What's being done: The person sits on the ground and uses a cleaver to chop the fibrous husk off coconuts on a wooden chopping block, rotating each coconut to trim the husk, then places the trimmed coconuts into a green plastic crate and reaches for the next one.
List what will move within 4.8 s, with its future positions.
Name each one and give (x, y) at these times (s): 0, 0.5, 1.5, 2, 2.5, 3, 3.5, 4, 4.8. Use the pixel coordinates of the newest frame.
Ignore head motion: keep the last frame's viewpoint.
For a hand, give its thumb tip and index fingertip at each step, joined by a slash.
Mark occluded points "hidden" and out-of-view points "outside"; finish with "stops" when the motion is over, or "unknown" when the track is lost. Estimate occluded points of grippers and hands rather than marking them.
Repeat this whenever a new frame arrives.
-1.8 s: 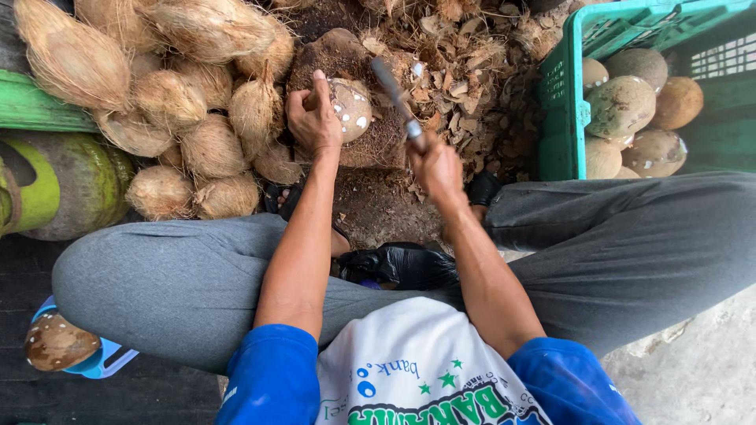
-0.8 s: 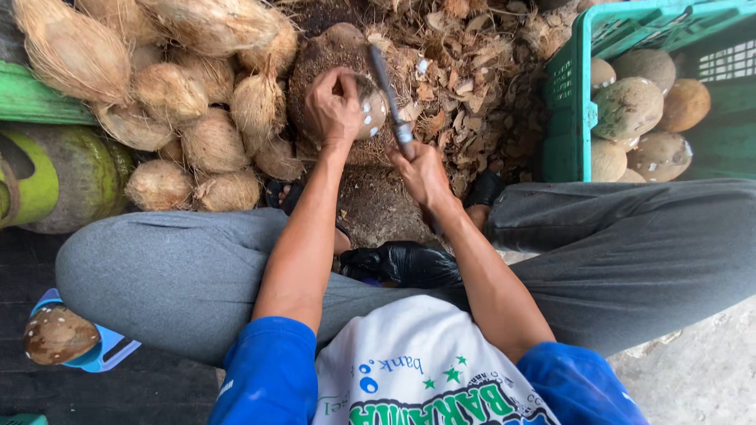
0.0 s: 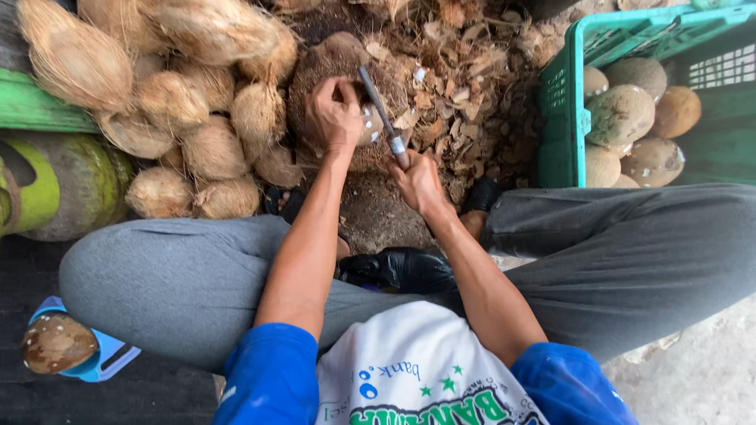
metal cleaver with wooden handle: (392, 136) (404, 132) (402, 127) (393, 134) (404, 131) (415, 120) (388, 138) (401, 134) (391, 123)
peeled brown coconut with white spots: (357, 114) (350, 116) (349, 121) (346, 120) (342, 119) (350, 125) (350, 120) (349, 118) (338, 117)
left hand: (343, 72)/(349, 82) (332, 74)/(338, 85) (330, 84)/(330, 87) (320, 90)/(320, 87) (313, 83)/(311, 91) (330, 80)/(334, 102) (323, 76)/(335, 100) (322, 75)/(333, 99) (333, 71)/(325, 92)
right hand: (387, 157)/(391, 168) (389, 149)/(401, 168) (388, 149)/(399, 168) (382, 157)/(390, 174) (392, 154)/(401, 172) (398, 147)/(412, 167) (389, 157)/(397, 173) (386, 155)/(395, 174) (380, 153)/(394, 171)

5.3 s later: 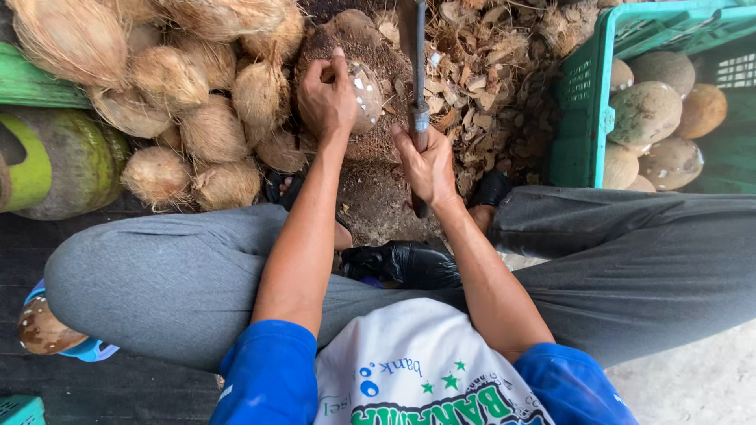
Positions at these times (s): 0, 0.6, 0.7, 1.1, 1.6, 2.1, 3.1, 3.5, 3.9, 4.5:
metal cleaver with wooden handle: (419, 106) (390, 125) (397, 122) (393, 124) (382, 122) (383, 114) (405, 104) (392, 121) (395, 119) (400, 112)
peeled brown coconut with white spots: (353, 97) (347, 101) (345, 100) (339, 101) (336, 100) (332, 101) (334, 101) (347, 100) (357, 105) (349, 100)
left hand: (336, 47)/(337, 75) (331, 47)/(334, 70) (325, 48)/(331, 71) (311, 51)/(321, 81) (302, 47)/(312, 87) (332, 63)/(307, 68) (323, 58)/(309, 54) (329, 53)/(327, 59) (341, 62)/(341, 64) (343, 56)/(335, 50)
right hand: (396, 138)/(405, 158) (385, 144)/(396, 166) (381, 144)/(397, 165) (378, 146)/(393, 164) (367, 147)/(383, 167) (368, 141)/(387, 159) (391, 133)/(404, 148) (384, 148)/(402, 161) (391, 144)/(397, 160) (386, 142)/(405, 156)

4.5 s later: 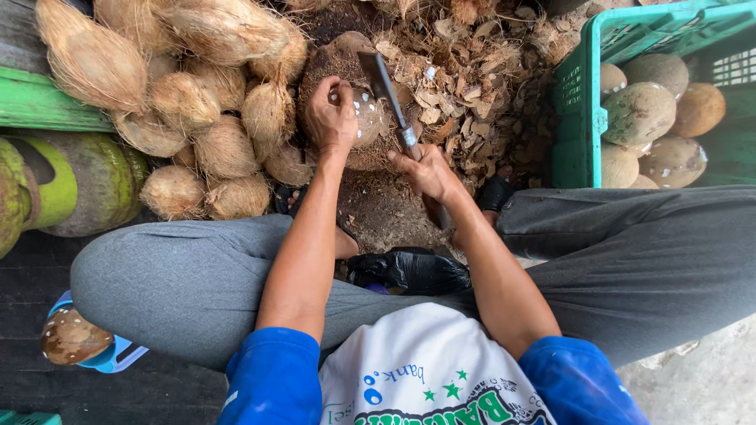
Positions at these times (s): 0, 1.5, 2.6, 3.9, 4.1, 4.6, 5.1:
metal cleaver with wooden handle: (403, 125) (381, 138) (380, 135) (389, 133) (387, 138) (389, 134) (391, 132)
peeled brown coconut with white spots: (354, 117) (334, 121) (345, 124) (344, 123) (345, 122) (343, 125) (336, 120)
left hand: (347, 76)/(340, 71) (311, 81)/(318, 92) (329, 96)/(324, 90) (333, 93)/(327, 87) (335, 95)/(328, 88) (337, 94)/(327, 86) (335, 83)/(315, 83)
right hand: (390, 155)/(409, 167) (376, 163)/(390, 175) (382, 163)/(389, 174) (375, 160)/(394, 178) stops

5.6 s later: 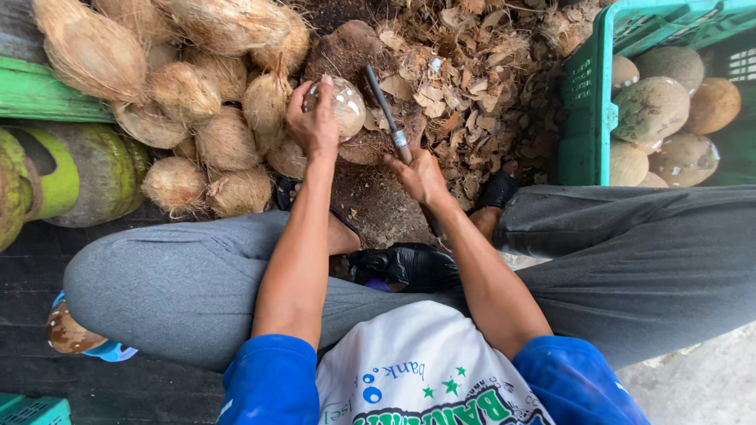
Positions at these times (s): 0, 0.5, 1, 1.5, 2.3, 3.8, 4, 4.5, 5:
metal cleaver with wooden handle: (395, 130) (389, 128) (403, 120) (415, 106) (391, 130) (398, 126) (411, 114) (405, 120) (416, 112)
peeled brown coconut with white spots: (334, 110) (340, 111) (341, 111) (343, 107) (347, 112) stops
left hand: (330, 74)/(317, 82) (330, 72)/(330, 85) (333, 72)/(331, 82) (326, 77)/(330, 81) (336, 78)/(335, 87) (355, 79)/(334, 80) (340, 70)/(332, 72) (339, 67)/(338, 74) (335, 70)/(338, 81)

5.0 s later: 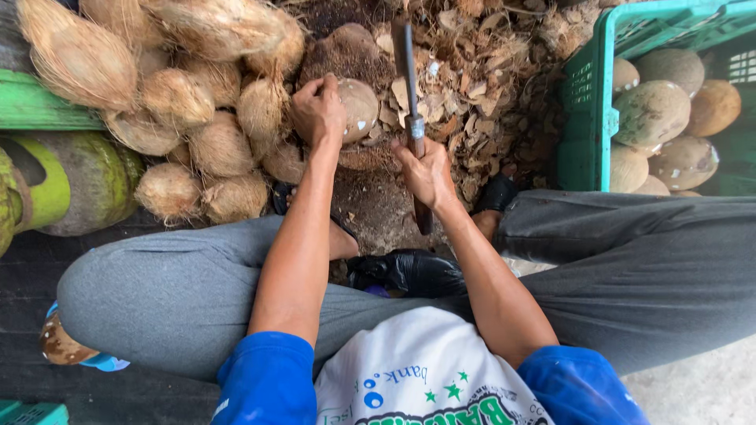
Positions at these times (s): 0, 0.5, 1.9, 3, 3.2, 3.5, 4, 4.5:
metal cleaver with wooden handle: (413, 113) (406, 119) (391, 122) (396, 128) (400, 120) (394, 127) (390, 130) (443, 96)
left hand: (330, 70)/(333, 81) (319, 72)/(326, 84) (322, 76)/(334, 88) (341, 59)/(341, 74) (338, 60)/(338, 73) (341, 64)/(339, 77) (338, 61)/(333, 73) (351, 85)/(329, 70)
right hand: (394, 146)/(407, 164) (388, 149)/(401, 169) (386, 153)/(399, 168) (383, 153)/(402, 172) (382, 149)/(398, 168) (379, 154)/(398, 169) (382, 161)/(392, 175) (423, 125)/(436, 146)

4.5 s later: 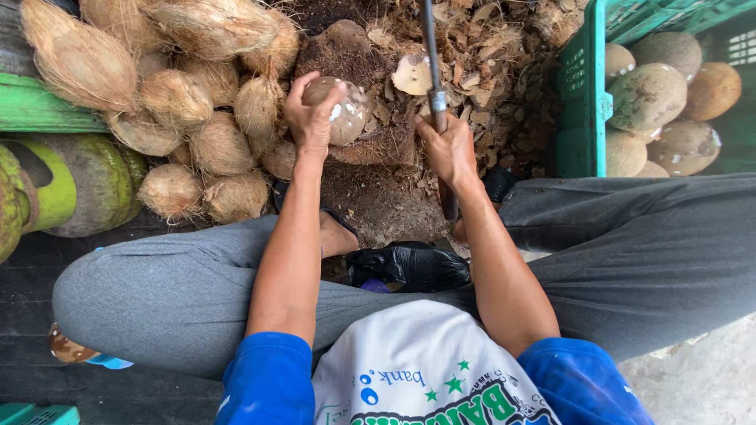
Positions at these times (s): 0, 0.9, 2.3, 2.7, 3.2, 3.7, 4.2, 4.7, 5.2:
metal cleaver with wooden handle: (436, 89) (392, 125) (400, 115) (394, 113) (402, 198) (410, 100) (454, 79) (382, 144) (368, 152)
peeled brown coconut with white spots: (335, 111) (353, 111) (596, 67) (626, 51) (635, 36) stops
left hand: (342, 81)/(321, 68) (335, 65)/(345, 68) (611, 59)/(595, 11) (615, 61)/(634, 10) (445, 73)/(440, 45) (290, 113)/(257, 89) (244, 66)/outside (242, 64)/outside outside
right hand: (417, 119)/(431, 139) (394, 154)/(396, 165) (378, 137)/(389, 149) (375, 134)/(392, 158) (370, 122)/(380, 136) (408, 135)/(413, 141) (433, 120)/(443, 132) (387, 172)/(402, 175) (378, 184)/(387, 180)

